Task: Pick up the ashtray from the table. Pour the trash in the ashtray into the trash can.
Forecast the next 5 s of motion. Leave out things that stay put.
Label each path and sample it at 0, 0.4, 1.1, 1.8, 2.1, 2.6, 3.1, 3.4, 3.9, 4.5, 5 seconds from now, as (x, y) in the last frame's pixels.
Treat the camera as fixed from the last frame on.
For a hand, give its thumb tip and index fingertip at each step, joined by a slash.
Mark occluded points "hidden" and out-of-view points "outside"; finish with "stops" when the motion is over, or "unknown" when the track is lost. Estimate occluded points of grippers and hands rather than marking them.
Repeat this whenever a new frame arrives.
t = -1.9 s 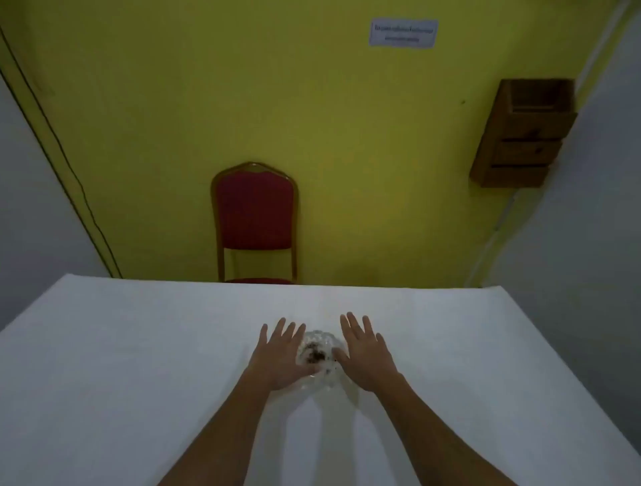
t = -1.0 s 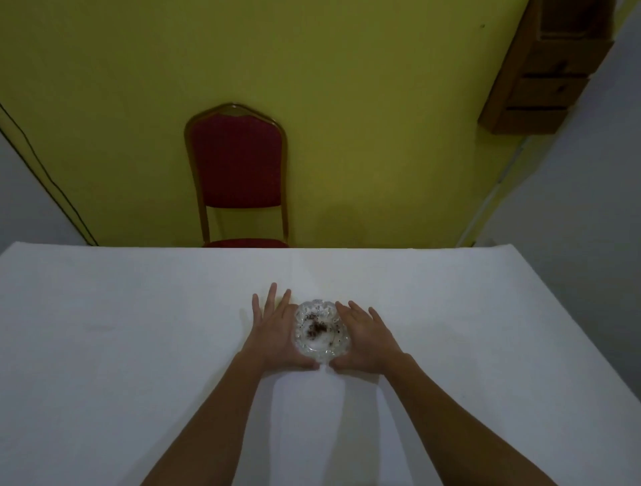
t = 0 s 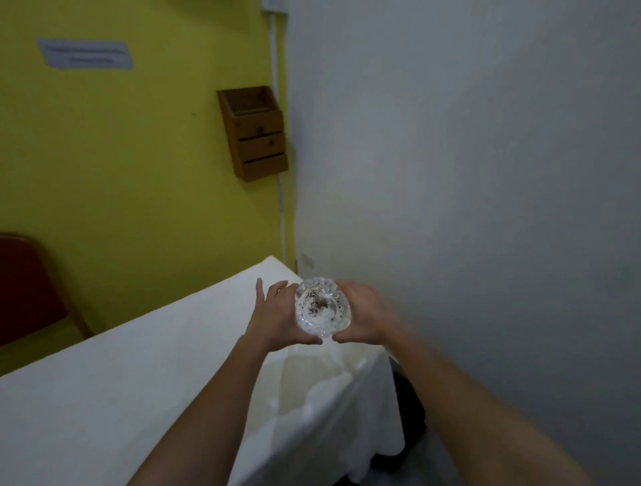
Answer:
clear glass ashtray: (322, 307) (431, 319) (441, 311) (441, 305) (430, 321) (408, 366) (404, 371) (407, 361) (410, 363) (412, 383) (412, 378)
trash can with black liner: (403, 426) (403, 426) (403, 426) (403, 426) (403, 426) (403, 426) (385, 397) (390, 378) stops
left hand: (324, 342)/(301, 283) (433, 353)/(407, 299) (441, 338)/(418, 293) (451, 324)/(422, 296) (439, 339)/(410, 309) (383, 404)/(361, 406) (369, 414)/(355, 411) (368, 390)/(360, 384) (370, 382)/(357, 370) (377, 378)/(359, 370) (378, 374)/(360, 367)
right hand: (332, 336)/(335, 281) (438, 349)/(441, 296) (449, 331)/(450, 296) (448, 305)/(440, 302) (438, 313)/(430, 316) (419, 359)/(416, 357) (411, 368)/(410, 362) (410, 363)/(409, 353) (414, 364)/(415, 349) (417, 376)/(409, 376) (415, 374)/(410, 376)

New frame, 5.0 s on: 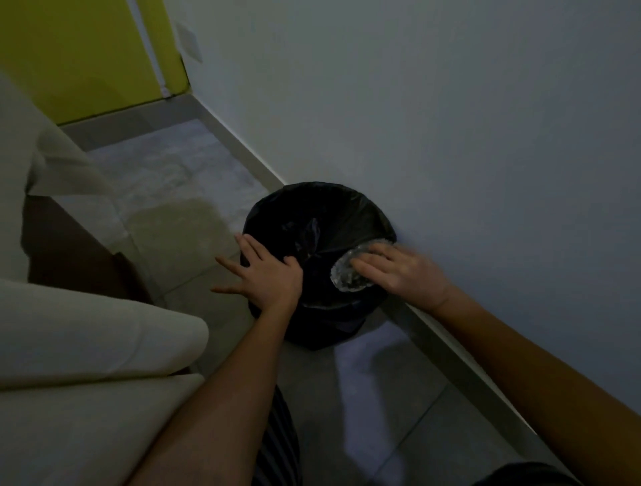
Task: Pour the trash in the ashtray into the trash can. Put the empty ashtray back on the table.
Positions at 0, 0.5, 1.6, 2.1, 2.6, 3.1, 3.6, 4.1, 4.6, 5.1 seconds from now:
clear glass ashtray: (359, 267) (357, 252) (347, 258) (342, 240) (347, 252) (354, 245) (362, 236) outside hidden hidden
trash can with black liner: (317, 263) (318, 261) (298, 264) (296, 223) (300, 248) (310, 270) (310, 253) stops
left hand: (287, 254)/(246, 236) (286, 252)/(246, 234) (243, 264)/(216, 227) (230, 231)/(199, 191) (241, 248)/(216, 212) (253, 278)/(230, 242) (308, 235)/(285, 210) outside unknown
right hand: (369, 258)/(357, 261) (369, 250)/(356, 250) (359, 251)/(348, 254) (355, 223)/(342, 229) (367, 241)/(353, 240) (369, 240)/(372, 218) (378, 226)/(389, 210) outside unknown

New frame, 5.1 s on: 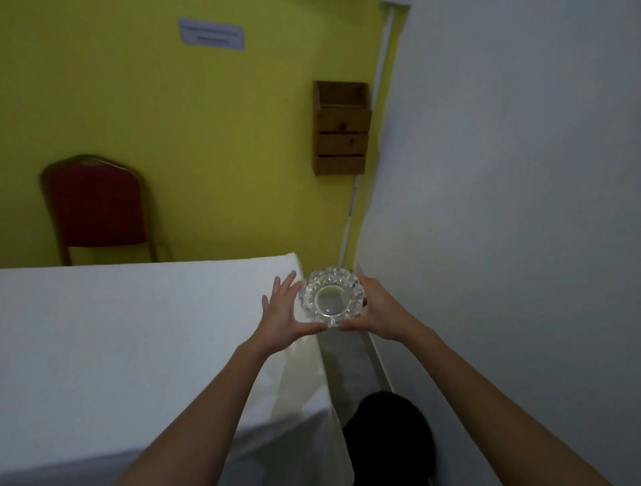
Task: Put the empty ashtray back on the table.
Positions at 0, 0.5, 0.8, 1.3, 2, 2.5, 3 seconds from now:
clear glass ashtray: (333, 297) (121, 310) (56, 324) (35, 325) (35, 328) stops
left hand: (326, 323)/(303, 278) (112, 335)/(98, 291) (45, 347)/(34, 306) (24, 349)/(17, 312) (16, 353)/(26, 313) (13, 352)/(21, 308) (13, 353)/(21, 309)
right hand: (333, 330)/(342, 284) (119, 339)/(153, 285) (51, 352)/(92, 300) (25, 350)/(70, 305) (4, 351)/(75, 315) (12, 353)/(79, 309) (19, 354)/(79, 308)

